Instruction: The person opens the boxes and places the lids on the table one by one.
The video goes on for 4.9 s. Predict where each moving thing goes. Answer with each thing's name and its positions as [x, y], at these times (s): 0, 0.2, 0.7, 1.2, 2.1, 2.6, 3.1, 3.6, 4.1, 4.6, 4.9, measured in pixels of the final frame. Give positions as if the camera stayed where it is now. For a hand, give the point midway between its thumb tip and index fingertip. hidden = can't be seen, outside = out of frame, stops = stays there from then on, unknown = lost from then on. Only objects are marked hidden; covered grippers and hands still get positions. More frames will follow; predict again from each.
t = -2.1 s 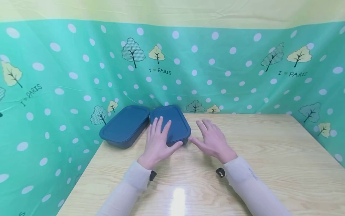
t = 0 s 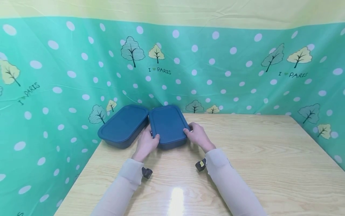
dark blue plastic box: [170, 132] [170, 132] [171, 132] [171, 131] [173, 132] [174, 132] [175, 133] [177, 132] [179, 133] stops
dark blue box lid: [169, 124] [169, 123] [169, 123] [170, 124] [172, 124] [173, 124] [175, 124] [177, 125] [179, 125] stops
left hand: [154, 133] [154, 133] [154, 133] [154, 132] [156, 132] [156, 132] [158, 133] [159, 132] [162, 132] stops
right hand: [185, 128] [185, 127] [185, 128] [187, 128] [188, 128] [189, 129] [190, 129] [192, 130] [194, 130] stops

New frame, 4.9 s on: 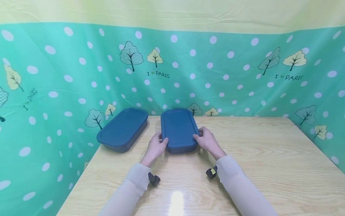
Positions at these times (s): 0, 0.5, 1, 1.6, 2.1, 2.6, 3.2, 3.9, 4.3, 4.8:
dark blue plastic box: [180, 136] [181, 136] [184, 136] [187, 136] [189, 136] [190, 136] [192, 137] [194, 136] [196, 137] [198, 136]
dark blue box lid: [179, 128] [181, 128] [184, 128] [186, 128] [188, 128] [190, 128] [192, 128] [194, 128] [196, 128] [197, 128]
left hand: [162, 135] [165, 135] [167, 135] [170, 136] [172, 135] [174, 135] [175, 135] [178, 135] [179, 135] [181, 135]
right hand: [194, 133] [197, 133] [199, 133] [203, 134] [204, 134] [206, 134] [208, 134] [211, 134] [213, 134] [215, 134]

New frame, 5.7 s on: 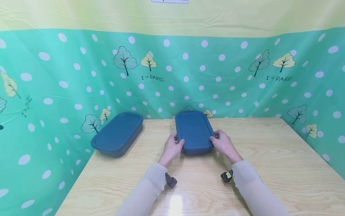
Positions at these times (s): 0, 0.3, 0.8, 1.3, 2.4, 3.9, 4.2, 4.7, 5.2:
right hand: [212, 135] [213, 135] [214, 135] [215, 135] [217, 135] [219, 135] stops

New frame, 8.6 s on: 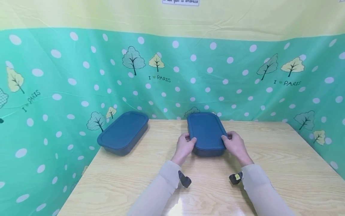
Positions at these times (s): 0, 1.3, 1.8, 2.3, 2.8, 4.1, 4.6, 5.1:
right hand: [225, 135] [225, 134] [226, 134] [226, 134] [225, 135] [224, 131] [214, 136] [209, 141]

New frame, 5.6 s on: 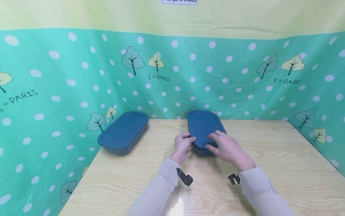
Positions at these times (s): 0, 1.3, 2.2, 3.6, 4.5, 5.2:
dark blue box lid: [206, 129] [207, 129] [207, 129] [208, 129] [208, 126] [211, 121]
right hand: [206, 144] [206, 149] [206, 149] [207, 148] [208, 144] [214, 139]

